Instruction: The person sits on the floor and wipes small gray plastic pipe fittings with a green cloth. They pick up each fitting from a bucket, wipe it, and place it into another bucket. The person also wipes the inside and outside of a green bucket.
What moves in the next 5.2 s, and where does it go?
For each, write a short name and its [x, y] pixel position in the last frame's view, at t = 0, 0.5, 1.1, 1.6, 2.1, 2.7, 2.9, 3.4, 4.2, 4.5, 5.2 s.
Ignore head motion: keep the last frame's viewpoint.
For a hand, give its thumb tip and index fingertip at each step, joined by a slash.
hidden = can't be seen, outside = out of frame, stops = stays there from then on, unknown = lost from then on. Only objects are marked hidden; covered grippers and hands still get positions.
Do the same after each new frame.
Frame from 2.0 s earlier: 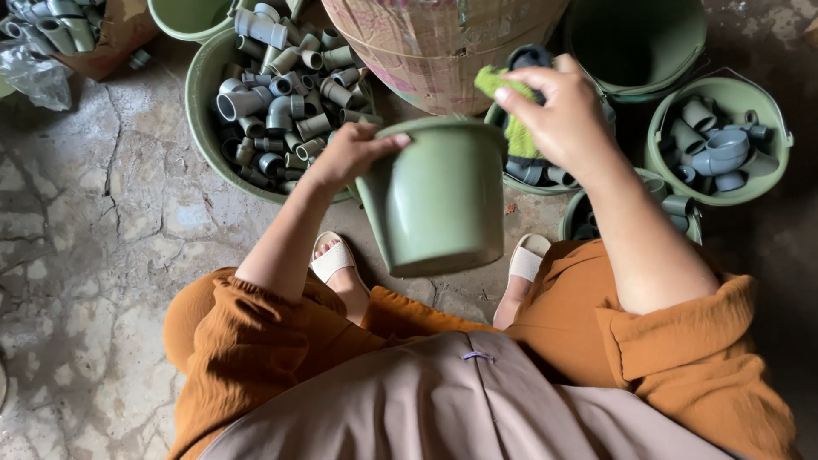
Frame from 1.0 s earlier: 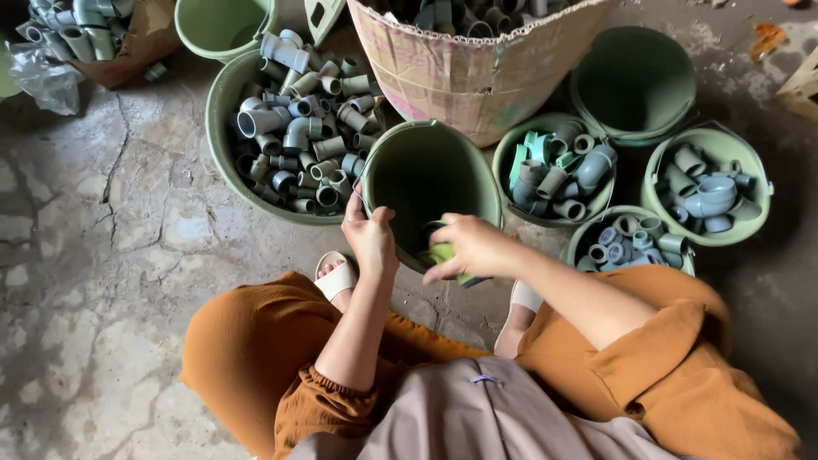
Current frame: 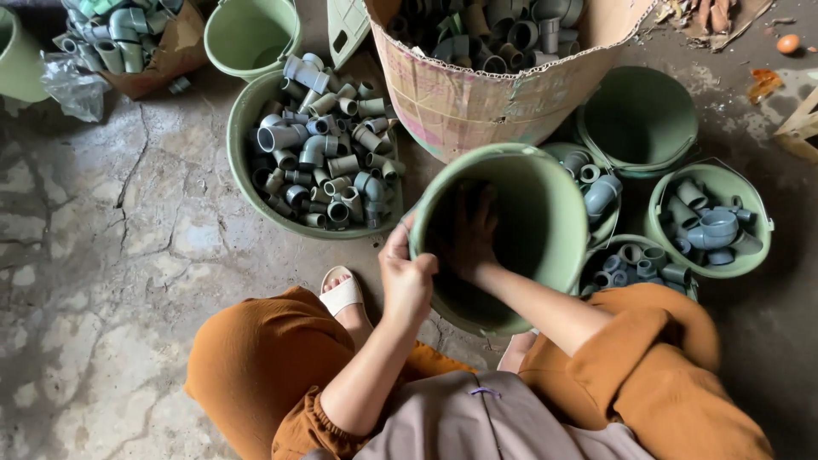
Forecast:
empty green plastic bucket: [498, 238] [462, 217] [475, 224] [458, 228] [449, 230] [460, 238] [444, 237] [392, 228] [458, 237] [458, 234] [472, 228]
lime green cloth with dark trim: hidden hidden hidden hidden hidden hidden hidden [476, 182] [517, 190] [443, 255] [449, 197]
left hand: [433, 264]/[422, 206] [394, 261]/[382, 200] [402, 260]/[402, 209] [397, 258]/[394, 214] [379, 263]/[362, 208] [386, 268]/[380, 217] [387, 269]/[384, 219] [348, 256]/[338, 205] [395, 251]/[378, 201] [405, 232]/[385, 202] [402, 223]/[388, 207]
right hand: [439, 238]/[463, 189] [457, 224]/[450, 198] [455, 198]/[449, 184] [433, 207]/[414, 205] [444, 268]/[447, 263] [456, 219]/[445, 207] [421, 271]/[418, 260] [475, 215]/[478, 220] [487, 220]/[486, 221] [444, 261]/[436, 242] [449, 189]/[466, 171]

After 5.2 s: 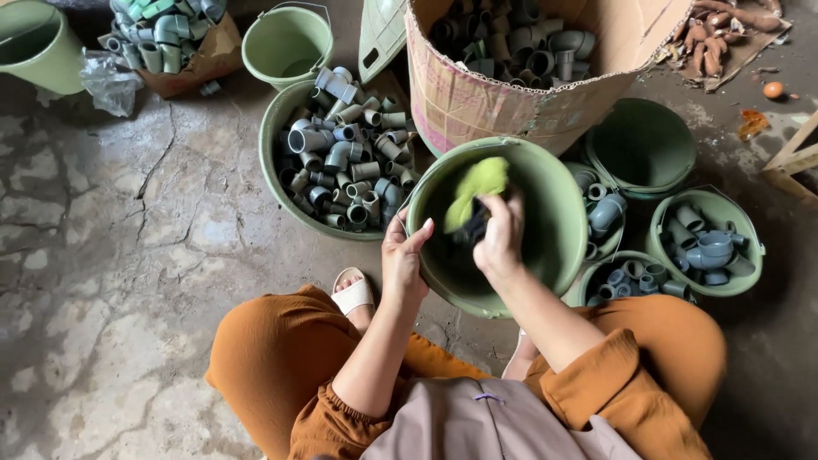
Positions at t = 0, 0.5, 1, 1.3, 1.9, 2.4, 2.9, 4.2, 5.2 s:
empty green plastic bucket: [496, 227] [480, 219] [476, 219] [467, 230] [470, 206] [448, 205] [457, 197] [476, 212] [484, 242]
lime green cloth with dark trim: [476, 198] [448, 271] [449, 278] [452, 169] [414, 258] [529, 187] [518, 248] [507, 267] [477, 213]
left hand: [431, 219]/[418, 204] [405, 206]/[404, 197] [402, 208]/[401, 199] [430, 213]/[426, 201] [381, 209]/[379, 198] [370, 204]/[370, 198] [476, 244]/[476, 230] [400, 193]/[433, 208] [469, 269]/[471, 266]
right hand: [477, 190]/[493, 176] [466, 268]/[444, 264] [470, 271]/[446, 274] [467, 191]/[444, 168] [437, 265]/[405, 251] [521, 214]/[513, 207] [524, 235]/[532, 214] [499, 278]/[507, 271] [468, 245]/[462, 215]

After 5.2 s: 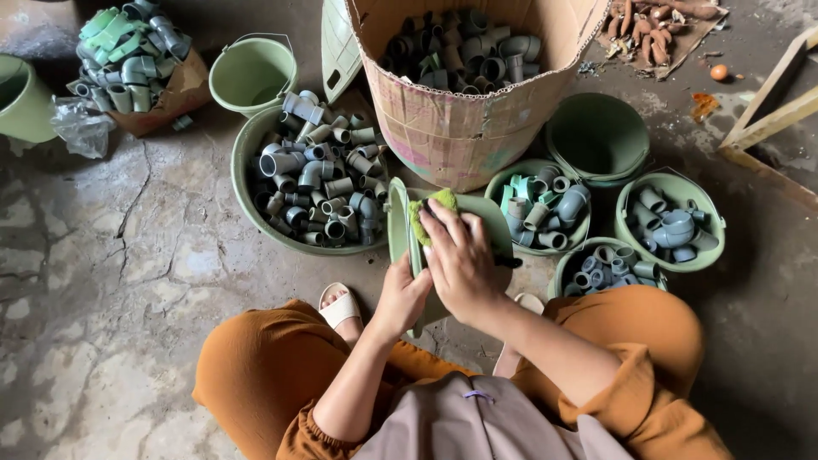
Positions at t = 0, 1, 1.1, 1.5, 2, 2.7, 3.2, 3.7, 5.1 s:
empty green plastic bucket: [447, 240] [399, 226] [392, 225] [384, 218] [442, 246] [627, 132] [635, 99] [598, 127] [593, 130]
lime green cloth with dark trim: [435, 213] [424, 233] [471, 207] [476, 263] [527, 237] [703, 189] [641, 161] [600, 186] [489, 283]
small green bucket of gray and turquoise fittings: [538, 208] [538, 208] [538, 208] [538, 208] [538, 208] [538, 208] [538, 208] [538, 208] [505, 219]
left hand: [435, 267]/[437, 264] [380, 252]/[365, 245] [375, 247]/[358, 239] [344, 242]/[340, 243] [494, 293]/[497, 255] [463, 286]/[472, 239] [397, 268]/[391, 229] [404, 273]/[400, 236] [413, 280]/[410, 240]
right hand: [430, 245]/[420, 217] [423, 257]/[410, 232] [462, 231]/[469, 204] [484, 247]/[485, 234] [499, 247]/[533, 225] [697, 166]/[717, 171] [654, 139]/[657, 150] [632, 162]/[612, 187] [500, 261]/[489, 263]

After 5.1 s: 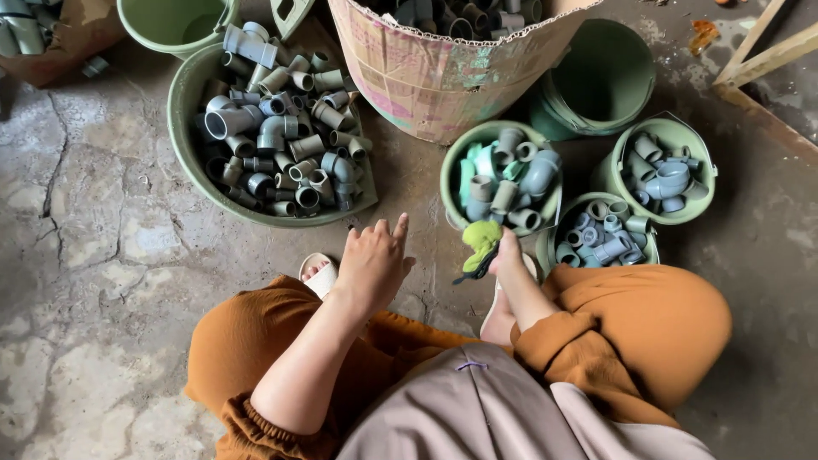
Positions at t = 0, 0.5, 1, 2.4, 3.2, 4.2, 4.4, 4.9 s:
lime green cloth with dark trim: [481, 245] [461, 288] [473, 289] [542, 135] [489, 133] [456, 128] [489, 125] [495, 124]
small green bucket of gray and turquoise fittings: [501, 179] [444, 224] [459, 224] stops
gray plastic pipe coupling: [504, 195] [504, 195] [504, 195] [447, 158] [438, 133] [385, 107] [444, 124] [454, 134]
left hand: [410, 263]/[404, 218] [407, 268]/[399, 224] [423, 265]/[421, 219] [495, 169]/[465, 131] [471, 146]/[454, 124] [401, 94]/[393, 82] [468, 131]/[449, 108] [449, 124]/[443, 95]
right hand: [492, 222]/[480, 224] [457, 265]/[457, 273] [452, 269]/[456, 268] [588, 73]/[540, 85] [523, 149]/[486, 95] [467, 154]/[455, 131] [492, 152]/[489, 110] [489, 153]/[475, 140]

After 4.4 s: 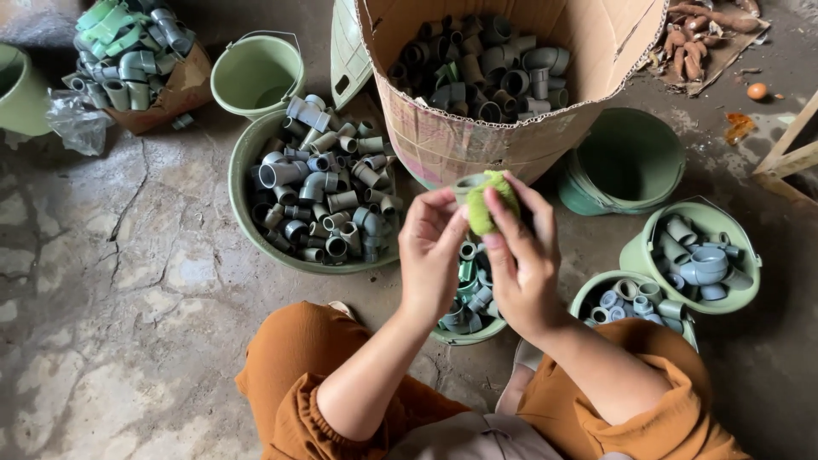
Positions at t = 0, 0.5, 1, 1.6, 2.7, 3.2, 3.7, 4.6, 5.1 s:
lime green cloth with dark trim: [489, 203] [502, 201] [488, 210] [489, 209] [481, 205] [486, 250] [487, 274] [531, 151] [520, 141]
gray plastic pipe coupling: [468, 194] [479, 203] [463, 211] [469, 200] [455, 211] [460, 216] [417, 189] hidden hidden
left hand: [473, 207]/[458, 185] [456, 199]/[453, 174] [463, 224]/[448, 212] [487, 223]/[462, 203] [486, 224]/[457, 200] [493, 223]/[464, 184] [421, 185]/[388, 163] [480, 237]/[466, 236] [442, 292]/[442, 293]
right hand: [492, 227]/[489, 190] [495, 227]/[484, 213] [486, 235]/[497, 192] [489, 234]/[502, 192] [482, 227]/[481, 193] [494, 219]/[472, 210] [482, 258]/[464, 261] [556, 113]/[555, 102] [532, 111]/[531, 104]

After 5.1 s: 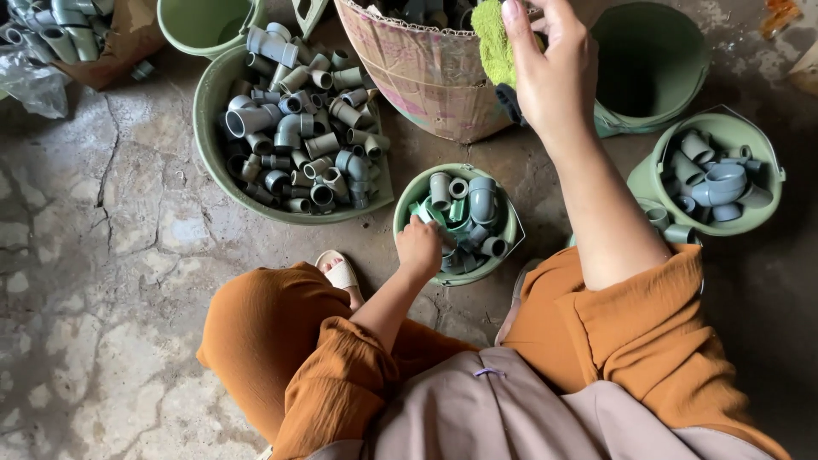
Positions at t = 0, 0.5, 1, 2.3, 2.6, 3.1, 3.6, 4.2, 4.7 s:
lime green cloth with dark trim: [498, 51] [490, 72] [493, 122] [472, 135] [476, 123] [481, 124] [465, 123] [470, 139] [484, 137]
gray hex-collar pipe adapter: hidden [465, 122] [481, 130] [441, 113] [446, 106] [459, 113] [435, 106] [430, 115] [457, 122]
left hand: [435, 234]/[435, 234] [465, 134]/[448, 144] [499, 160]/[488, 146] [463, 119]/[435, 99] [450, 111]/[434, 92] [468, 117]/[451, 96] [443, 101]/[433, 90] [437, 97]/[436, 92] [475, 142]/[433, 98]
right hand: [511, 7]/outside [522, 49]/[505, 15] [479, 78]/[465, 106] [478, 119]/[474, 90] [456, 119]/[478, 77] [502, 99]/[486, 84] [456, 128]/[459, 99] [459, 120]/[464, 98] [472, 118]/[467, 105]

